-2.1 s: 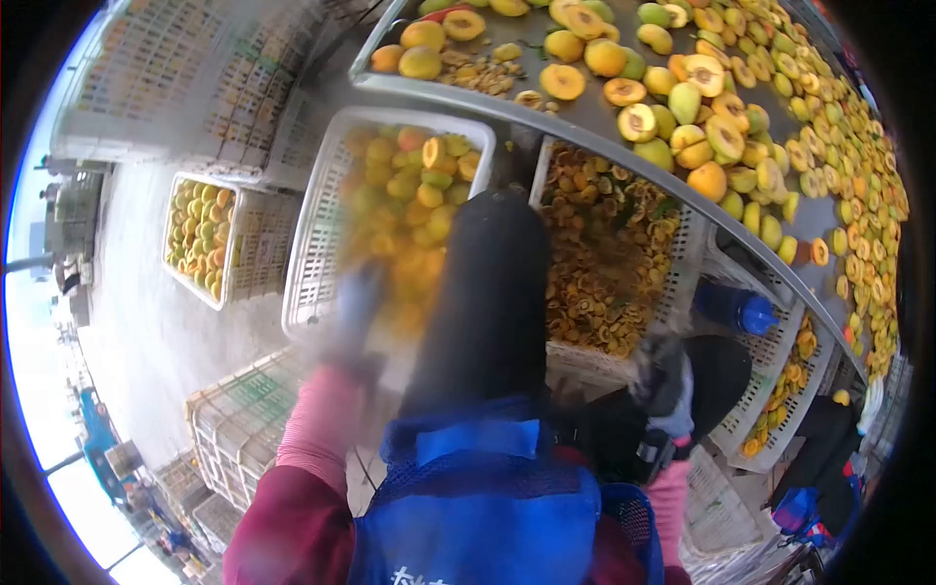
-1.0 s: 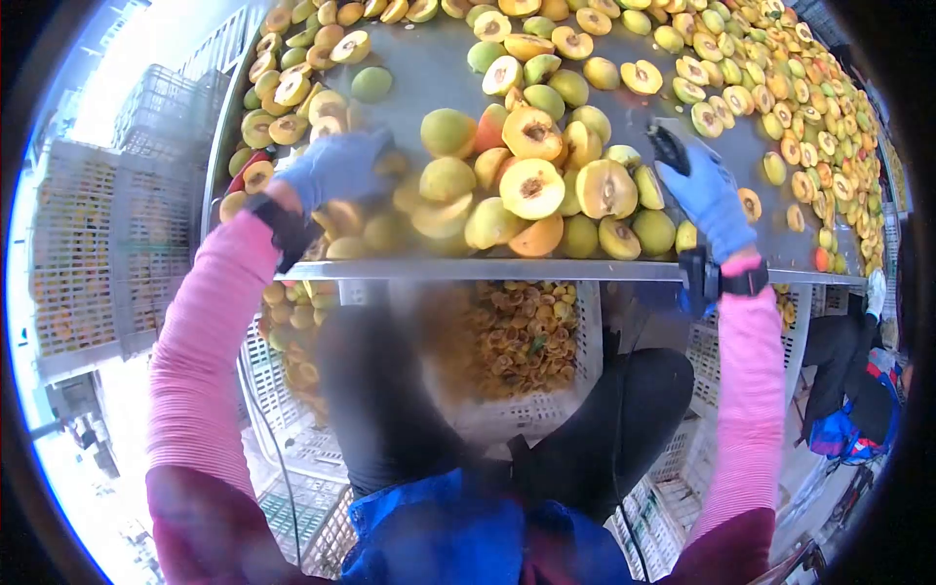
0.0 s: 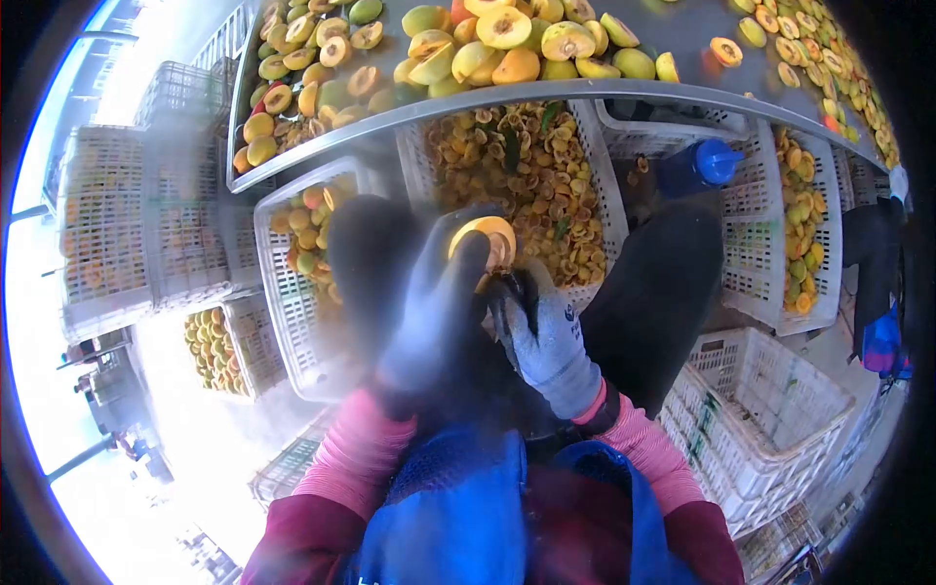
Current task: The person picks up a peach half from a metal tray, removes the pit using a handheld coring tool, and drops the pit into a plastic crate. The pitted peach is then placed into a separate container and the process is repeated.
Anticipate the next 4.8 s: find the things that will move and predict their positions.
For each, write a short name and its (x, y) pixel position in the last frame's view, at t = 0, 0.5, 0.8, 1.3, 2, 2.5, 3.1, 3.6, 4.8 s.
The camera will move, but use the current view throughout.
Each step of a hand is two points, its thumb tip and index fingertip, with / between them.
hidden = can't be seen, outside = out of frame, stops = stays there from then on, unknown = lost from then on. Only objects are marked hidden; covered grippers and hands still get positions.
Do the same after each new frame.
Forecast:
metal coring tool with black handle: (500, 272) (509, 279) (516, 284) (507, 284) (497, 312) (514, 303) (527, 238) (490, 233) (510, 281)
orange peach half: (484, 243) (501, 252) (506, 254) (503, 246) (489, 275) (296, 263) hidden hidden hidden
orange peach half: hidden hidden hidden hidden hidden hidden hidden (489, 201) (518, 258)
left hand: (482, 250)/(488, 219) (499, 261)/(493, 224) (495, 254)/(502, 218) (510, 240)/(514, 221) (458, 250)/(492, 264) (288, 252)/(297, 232) (389, 63)/(369, 55) (485, 215)/(480, 179) (516, 237)/(528, 230)
right hand: (505, 301)/(513, 265) (511, 315)/(520, 280) (511, 315)/(523, 278) (519, 297)/(489, 306) (507, 297)/(503, 337) (526, 293)/(510, 334) (538, 251)/(520, 271) (496, 264)/(502, 234) (502, 316)/(491, 302)

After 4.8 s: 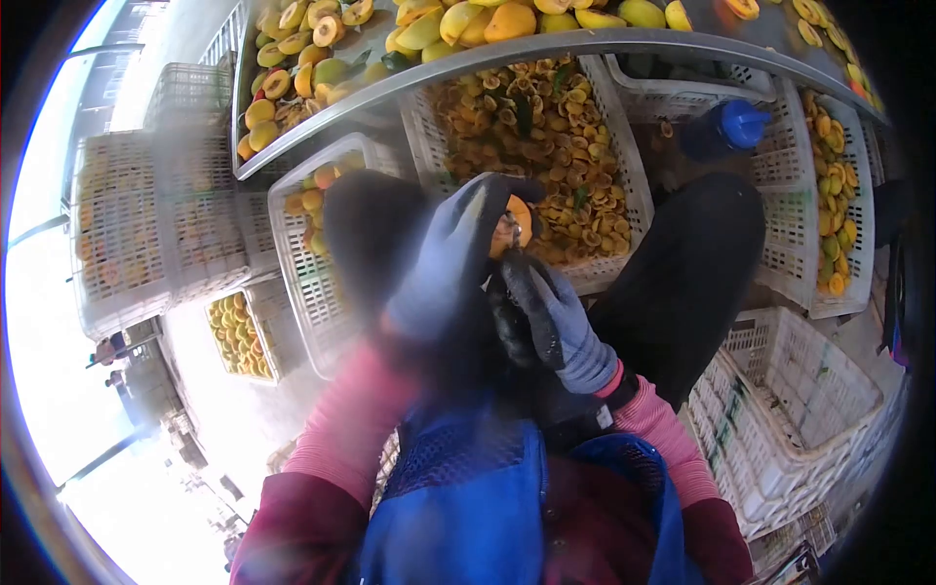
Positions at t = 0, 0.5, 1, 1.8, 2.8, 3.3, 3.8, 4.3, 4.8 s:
metal coring tool with black handle: (512, 252) (495, 279) (507, 232) (531, 182) (503, 259) (532, 264) (493, 247) (494, 193) (475, 222)
orange peach half: (510, 224) (483, 240) hidden hidden hidden hidden hidden hidden hidden
yellow peach half: hidden hidden hidden (392, 101) (511, 217) (475, 232) hidden hidden hidden
orange peach half: hidden hidden hidden hidden hidden hidden hidden (427, 111) (475, 190)
peach pit with flesh: hidden hidden hidden hidden hidden (531, 227) (486, 220) (491, 169) hidden
left hand: (504, 199)/(523, 192) (483, 240)/(477, 202) (283, 205)/(268, 201) (366, 113)/(372, 79) (507, 193)/(516, 190) (499, 241)/(478, 194) (286, 125)/(275, 135) (425, 116)/(412, 96) (457, 203)/(455, 160)
right hand: (501, 290)/(492, 274) (510, 265)/(497, 309) (519, 235)/(511, 265) (526, 216)/(509, 226) (511, 271)/(502, 248) (536, 257)/(530, 300) (507, 239)/(497, 283) (504, 185)/(466, 206) (478, 248)/(484, 212)

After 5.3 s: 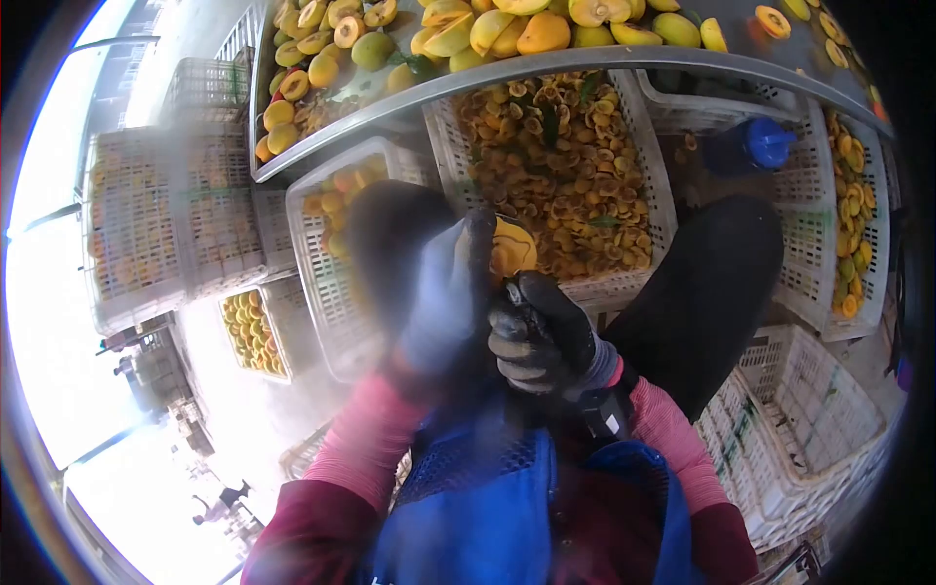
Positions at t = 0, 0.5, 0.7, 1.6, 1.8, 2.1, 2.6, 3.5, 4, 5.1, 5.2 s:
metal coring tool with black handle: (515, 291) (523, 221) (533, 205) (511, 229) (515, 232) (521, 241) (530, 261) (537, 220) (546, 171) (538, 265) (537, 268)
yellow peach half: hidden hidden hidden (494, 191) (510, 201) (515, 211) (540, 233) hidden hidden hidden hidden
green-skinned peach half: hidden hidden hidden hidden hidden hidden hidden hidden (455, 117) (525, 232) (524, 238)
left hand: (489, 234)/(490, 238) (324, 133)/(311, 132) (330, 61)/(314, 58) (486, 199)/(468, 146) (500, 201)/(497, 164) (514, 216)/(487, 168) (519, 211)/(536, 197) (377, 53)/(356, 35) (423, 113)/(440, 87) (488, 223)/(505, 196) (491, 230)/(501, 198)
right hand: (522, 271)/(512, 328) (536, 223)/(516, 263) (539, 217)/(526, 250) (501, 256)/(510, 227) (514, 272)/(526, 232) (527, 285)/(547, 233) (543, 281)/(512, 288) (546, 226)/(528, 253) (543, 206)/(537, 178) (540, 296)/(552, 257) (538, 299)/(552, 260)

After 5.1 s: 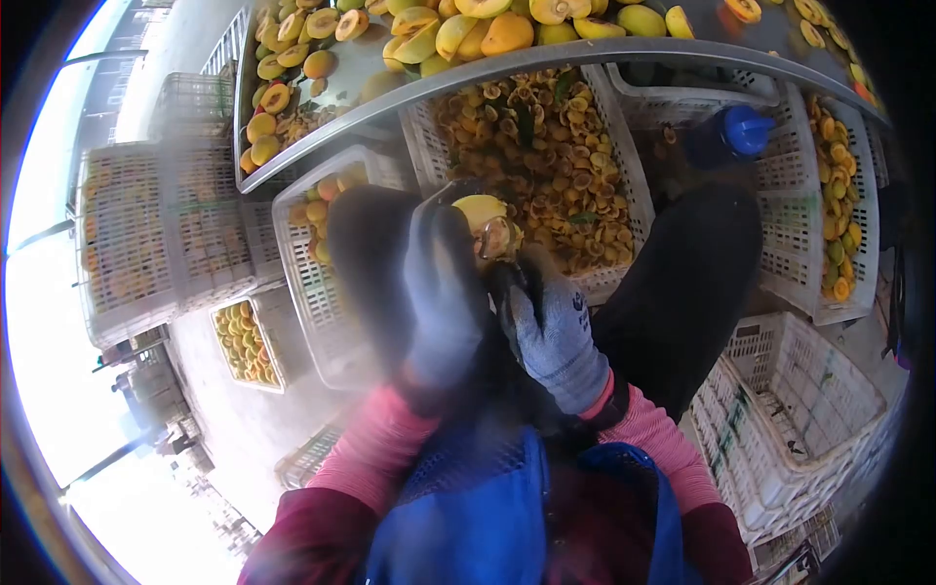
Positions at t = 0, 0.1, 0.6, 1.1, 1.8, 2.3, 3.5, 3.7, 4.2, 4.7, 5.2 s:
metal coring tool with black handle: (500, 257) (500, 260) (507, 273) (504, 283) (508, 301) (518, 303) (512, 291) (504, 276) (512, 229) (489, 211) (534, 208)
green-skinned peach half: (484, 225) (484, 231) (493, 237) (491, 257) (497, 254) (516, 265) (311, 286) hidden hidden hidden hidden
orange peach half: hidden hidden hidden hidden hidden hidden hidden hidden hidden (440, 188) (471, 214)
peach pit with flesh: hidden hidden hidden hidden hidden hidden (504, 259) (495, 247) (505, 205) hidden hidden
left hand: (446, 218)/(465, 193) (449, 224)/(462, 195) (480, 221)/(487, 207) (494, 256)/(493, 218) (508, 251)/(511, 213) (517, 258)/(522, 239) (278, 270)/(308, 246) (280, 214)/(266, 209) (342, 48)/(343, 53) (461, 205)/(432, 148) (484, 220)/(465, 183)
right hand: (503, 288)/(514, 249) (501, 290)/(515, 252) (507, 297)/(517, 256) (505, 307)/(504, 277) (523, 292)/(512, 332) (526, 290)/(537, 335) (530, 281)/(519, 325) (520, 265)/(506, 310) (527, 229)/(505, 264) (497, 238)/(484, 228) (515, 244)/(522, 216)

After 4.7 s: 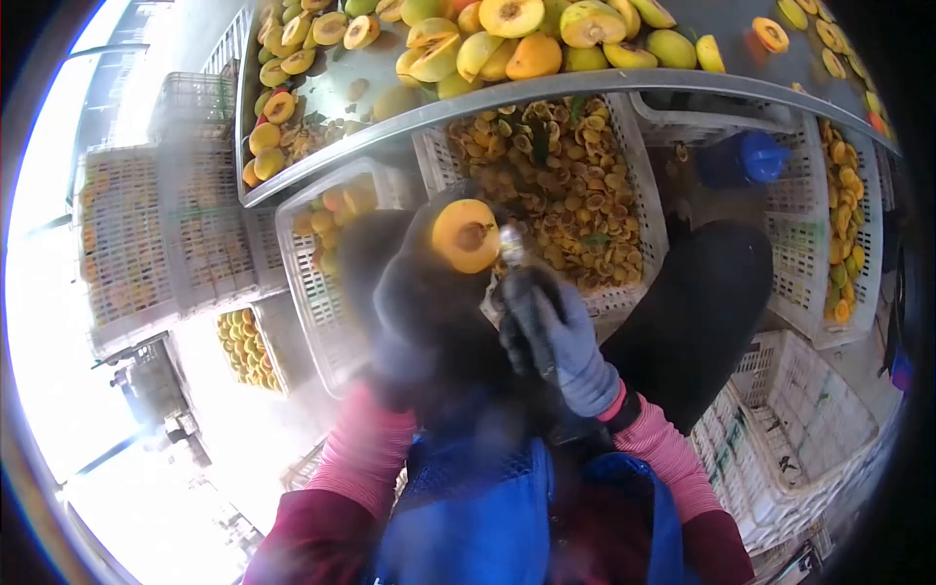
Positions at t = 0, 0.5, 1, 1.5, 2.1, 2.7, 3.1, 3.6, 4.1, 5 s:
metal coring tool with black handle: (513, 254) (559, 254) (541, 309) (528, 323) (532, 327) (555, 335) (523, 277) (543, 264) (591, 248) (540, 323)
orange peach half: (467, 235) (496, 261) (503, 289) (518, 300) (542, 309) (435, 294) hidden hidden hidden hidden
yellow-green peach half: hidden hidden hidden hidden hidden hidden hidden hidden (551, 258) (544, 297)
pile of peach halves: (525, 34) (525, 34) (525, 34) (525, 34) (525, 34) (525, 34) (525, 34) (515, 16) (489, 34) (489, 34)
left hand: (488, 254)/(458, 192) (510, 268)/(491, 227) (485, 280)/(497, 254) (512, 299)/(512, 261) (534, 294)/(542, 275) (446, 296)/(435, 272) (384, 99)/(362, 57) (481, 37)/(460, 15) (524, 226)/(536, 215) (531, 289)/(532, 259)
right hand: (521, 285)/(506, 270) (538, 291)/(546, 260) (524, 349)/(530, 309) (531, 353)/(538, 320) (530, 346)/(516, 339) (567, 315)/(550, 370) (538, 279)/(517, 318) (541, 285)/(531, 299) (563, 297)/(567, 256) (534, 350)/(549, 315)

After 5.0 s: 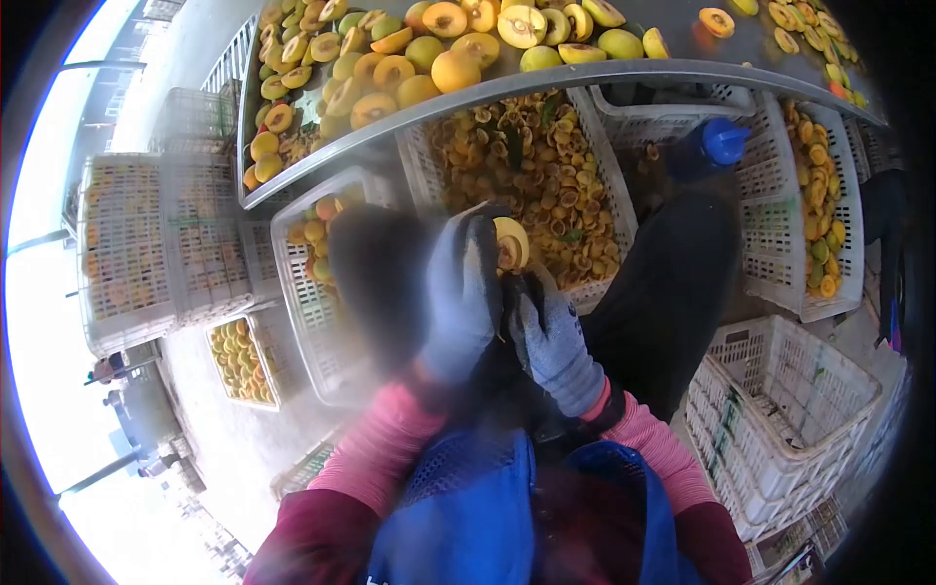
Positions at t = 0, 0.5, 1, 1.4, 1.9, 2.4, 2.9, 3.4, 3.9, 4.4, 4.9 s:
metal coring tool with black handle: (510, 281) (517, 284) (520, 303) (528, 295) (526, 249) (502, 219) (505, 250) (510, 281) (513, 293) (534, 288) (513, 261)
yellow-green peach half: (507, 244) (514, 252) (524, 263) (396, 262) hidden hidden hidden hidden hidden hidden hidden
large yellow peach half: (373, 111) (373, 111) (373, 111) (373, 111) (420, 147) (471, 188) (497, 224) (512, 253) (521, 268) (450, 267) hidden
left hand: (495, 238)/(495, 212) (502, 258)/(513, 228) (511, 245)/(524, 239) (400, 261)/(378, 231) (384, 95)/(364, 81) (466, 186)/(459, 170) (461, 208)/(487, 197) (499, 229)/(505, 220) (505, 247)/(511, 239) (447, 265)/(427, 234) (388, 77)/(375, 54)
right hand: (507, 307)/(518, 273) (516, 298)/(517, 276) (533, 285)/(518, 328) (541, 276)/(528, 311) (530, 259)/(515, 282) (505, 281)/(506, 239) (509, 272)/(521, 238) (510, 302)/(523, 267) (526, 299)/(508, 322) (551, 278)/(536, 320) (521, 266)/(508, 302)

